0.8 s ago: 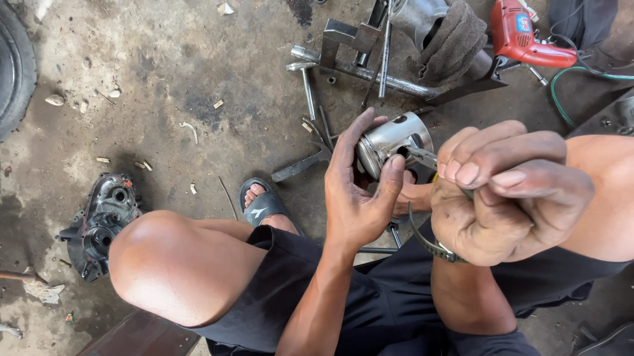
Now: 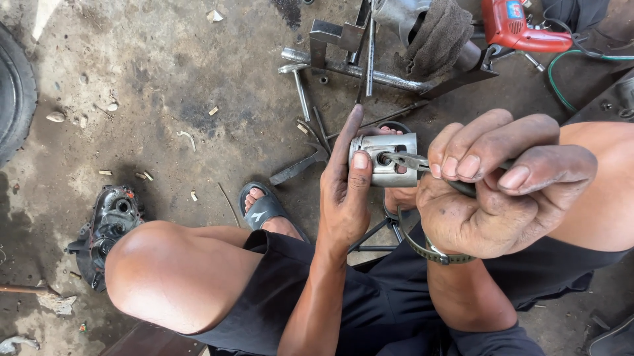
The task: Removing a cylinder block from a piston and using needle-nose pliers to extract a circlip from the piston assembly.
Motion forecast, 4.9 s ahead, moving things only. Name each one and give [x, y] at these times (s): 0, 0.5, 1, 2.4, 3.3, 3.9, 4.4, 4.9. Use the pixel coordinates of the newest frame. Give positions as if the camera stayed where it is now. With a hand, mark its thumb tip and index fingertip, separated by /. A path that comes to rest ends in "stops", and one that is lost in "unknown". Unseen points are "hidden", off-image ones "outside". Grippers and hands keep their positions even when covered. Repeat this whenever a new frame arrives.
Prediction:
silver metal piston: [386, 160] [386, 172] [370, 177] [329, 164] [316, 150] [303, 130] [310, 138] [365, 156]
needle-nose pliers: [438, 169] [464, 186] [480, 184] hidden [385, 167] [374, 156] [391, 131] [471, 186]
left hand: [361, 156]/[360, 109] [353, 161]/[370, 111] [338, 173]/[372, 113] [307, 160]/[298, 109] [279, 136]/[328, 117] [262, 141]/[312, 115] [267, 140]/[329, 121] [331, 140]/[360, 124]
right hand: [492, 168]/[515, 178] [527, 199]/[539, 212] [514, 187]/[529, 183] [328, 189]/[332, 162] [341, 163]/[332, 142] [323, 155]/[323, 142] [374, 129]/[376, 114] [532, 187]/[596, 163]

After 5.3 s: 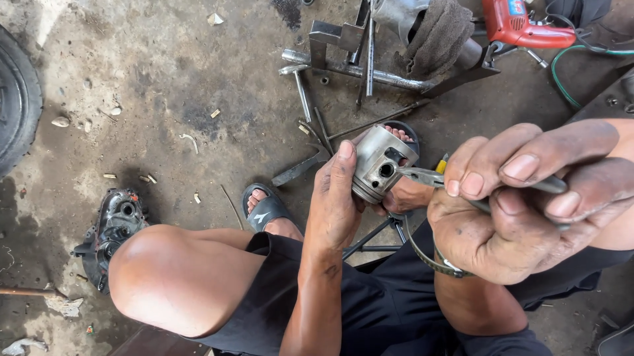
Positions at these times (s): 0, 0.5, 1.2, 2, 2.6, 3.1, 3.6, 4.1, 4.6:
silver metal piston: [379, 164] [382, 164] [376, 160] [383, 148] [378, 152] [379, 152] [375, 153] [379, 155] [381, 156]
needle-nose pliers: [466, 186] [442, 185] [453, 172] [444, 154] [450, 162] [435, 164] [422, 167] [402, 169] [402, 168]
left hand: [348, 143]/[391, 132] [351, 143]/[394, 134] [352, 147]/[357, 118] [376, 161]/[386, 155] [344, 142]/[358, 108] [345, 141]/[363, 109] [342, 140]/[364, 112] [349, 142]/[370, 117] [351, 142]/[370, 118]
right hand: [499, 187]/[528, 195] [485, 188]/[517, 194] [510, 171]/[542, 175] [491, 147]/[513, 126] [498, 156]/[529, 158] [481, 159]/[496, 157] [462, 164]/[493, 157] [463, 166]/[455, 178] [477, 161]/[469, 172]

